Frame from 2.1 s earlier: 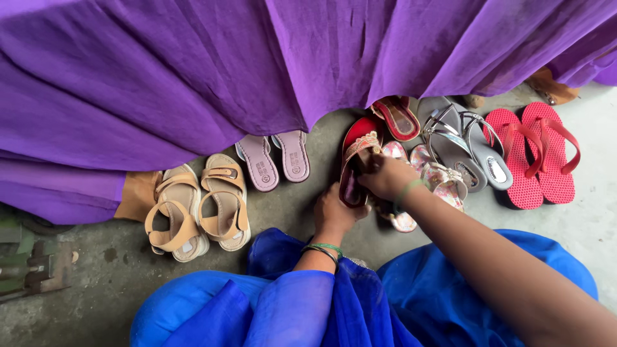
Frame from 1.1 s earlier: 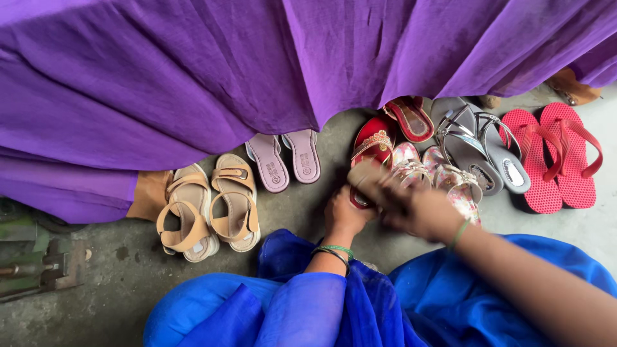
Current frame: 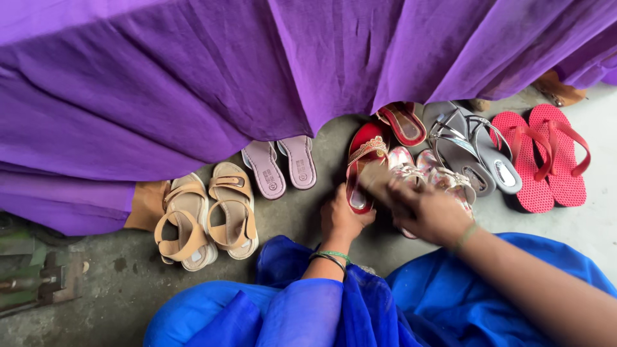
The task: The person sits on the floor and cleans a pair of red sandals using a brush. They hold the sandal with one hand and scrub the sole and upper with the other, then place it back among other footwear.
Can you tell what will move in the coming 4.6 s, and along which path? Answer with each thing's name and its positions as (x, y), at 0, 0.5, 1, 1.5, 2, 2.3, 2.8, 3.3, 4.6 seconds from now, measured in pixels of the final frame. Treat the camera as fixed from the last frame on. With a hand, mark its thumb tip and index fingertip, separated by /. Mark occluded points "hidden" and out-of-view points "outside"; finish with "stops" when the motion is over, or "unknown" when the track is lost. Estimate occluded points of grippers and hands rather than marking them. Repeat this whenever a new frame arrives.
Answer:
red sandal with gold strap: (364, 164) (365, 164) (367, 162) (364, 161) (370, 160) (367, 160) (364, 161) (370, 153) (368, 150)
wooden shoe brush: (388, 190) (387, 197) (370, 203) (386, 180) (370, 203) (375, 197) (388, 178) (374, 182) (380, 200)
left hand: (375, 213)/(343, 180) (367, 216)/(341, 183) (372, 211)/(347, 183) (372, 211)/(351, 187) (372, 212)/(349, 191) (372, 211)/(352, 189) (371, 211)/(351, 190) (369, 211)/(351, 193) (332, 150)/(357, 144)
right hand: (398, 228)/(391, 188) (403, 229)/(391, 190) (389, 224)/(377, 182) (389, 222)/(381, 182) (384, 222)/(373, 182) (391, 225)/(378, 185) (391, 219)/(384, 181) (364, 201)/(376, 168) (376, 210)/(389, 181)

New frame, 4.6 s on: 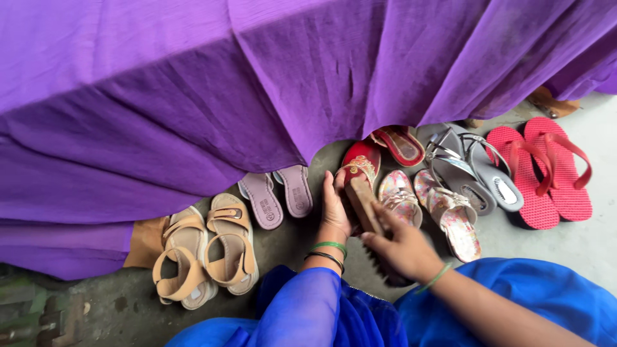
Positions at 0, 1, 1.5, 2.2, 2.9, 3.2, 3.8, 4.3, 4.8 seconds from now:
red sandal with gold strap: (359, 172) (347, 188) (348, 188) (344, 205) (344, 211) stops
wooden shoe brush: (372, 222) (384, 211) (387, 203) (366, 222) (376, 190) (376, 202) (367, 219) (377, 200) (380, 197)
left hand: (323, 174)/(348, 166) (360, 197)/(349, 194) (362, 207)/(340, 185) (339, 208)/(335, 196) (340, 210)/(334, 199) (341, 210)/(335, 198) (337, 208)/(333, 196) stops
right hand: (368, 233)/(381, 202) (374, 234)/(390, 198) (379, 222)/(394, 189) (360, 247)/(373, 211) (361, 214)/(382, 184) (364, 226)/(380, 193) (357, 232)/(374, 199) (363, 225)/(378, 194) (368, 225)/(381, 190)

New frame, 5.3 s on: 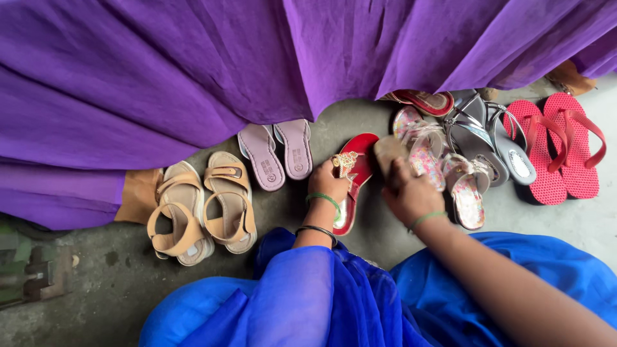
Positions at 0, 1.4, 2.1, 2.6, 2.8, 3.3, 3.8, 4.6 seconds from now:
wooden shoe brush: (396, 167) (383, 173) (392, 154) (366, 178) (373, 163) (390, 155) (369, 170) (396, 152)
left hand: (344, 178)/(340, 164) (350, 209)/(347, 183) (350, 202)/(347, 190) (349, 206)/(345, 187) (349, 205)/(344, 187) (348, 205)/(341, 193) stops
right hand: (383, 200)/(395, 164) (393, 199)/(387, 166) (393, 192)/(390, 160) (386, 194)/(378, 167) (381, 192)/(377, 167) (389, 191)/(384, 158) (383, 193)/(381, 167) (388, 182)/(393, 152)

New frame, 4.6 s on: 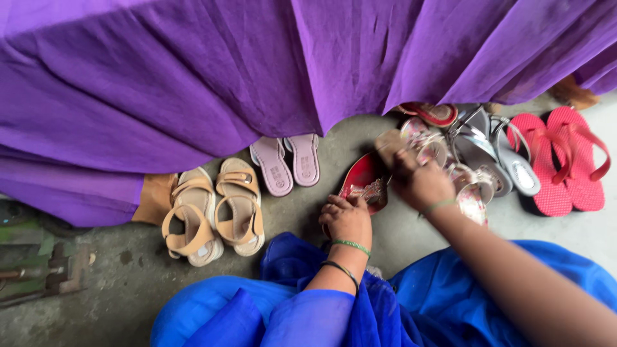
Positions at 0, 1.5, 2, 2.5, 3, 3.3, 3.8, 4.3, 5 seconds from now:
wooden shoe brush: (400, 159) (396, 165) (381, 188) (394, 164) (399, 164) (395, 165) (390, 169) (376, 187) (388, 165)
right hand: (391, 189)/(397, 159) (393, 197)/(396, 168) (399, 203)/(389, 167) (405, 197)/(393, 168) (402, 199)/(393, 165) (403, 200)/(394, 167) (401, 203)/(390, 167) (397, 205)/(385, 168) (392, 198)/(385, 163)

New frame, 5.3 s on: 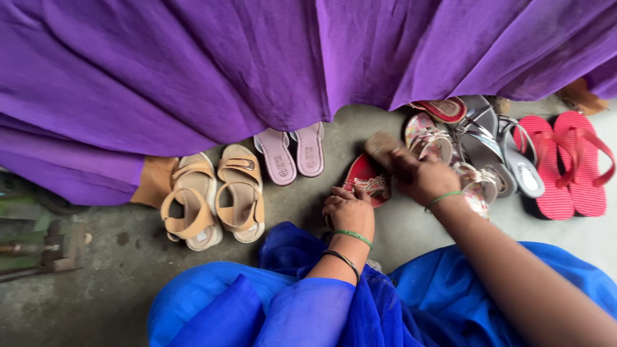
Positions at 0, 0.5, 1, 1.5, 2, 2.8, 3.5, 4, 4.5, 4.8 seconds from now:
red sandal with gold strap: (363, 185) (363, 184) (367, 182) (366, 180) (362, 180) (366, 183) (370, 174) (361, 188) (370, 196) (371, 196)
wooden shoe brush: (392, 159) (392, 173) (410, 160) (410, 169) (391, 176) (404, 174) (369, 205) (388, 166) (383, 184) (387, 180)
left hand: (356, 206)/(353, 186) (357, 203)/(354, 185) (360, 205)/(356, 185) (360, 208)/(354, 188) (361, 206)/(355, 188) (370, 226)/(337, 190) (364, 225)/(328, 190) (371, 233)/(323, 198) (344, 214)/(333, 208) (344, 213)/(333, 208)
right hand: (393, 192)/(390, 156) (398, 190)/(403, 157) (396, 189)/(410, 161) (391, 193)/(407, 165) (389, 194)/(401, 161) (398, 210)/(404, 179) (386, 217)/(381, 181) (390, 199)/(387, 166) (394, 210)/(387, 182) (391, 207)/(386, 181)

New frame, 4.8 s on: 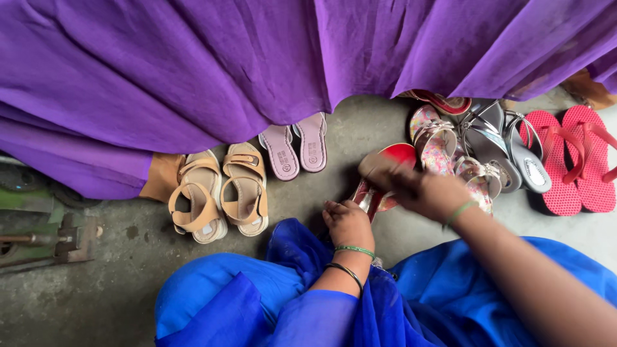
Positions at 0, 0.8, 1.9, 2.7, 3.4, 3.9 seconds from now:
red sandal with gold strap: (374, 193) (367, 163) (378, 147) (345, 161) (343, 156) (346, 154)
wooden shoe brush: (389, 177) (406, 171) (421, 140) (400, 174) stops
left hand: (347, 210)/(337, 205) (382, 191)/(363, 157) (337, 116)/(384, 129) (352, 139)/(357, 150) (356, 161)/(366, 156) (360, 169)/(373, 157)
right hand: (393, 204)/(389, 178) (396, 187)/(410, 158) (400, 183)/(423, 141) (387, 186)/(402, 153) (386, 188)/(401, 156) (388, 183)/(405, 157)

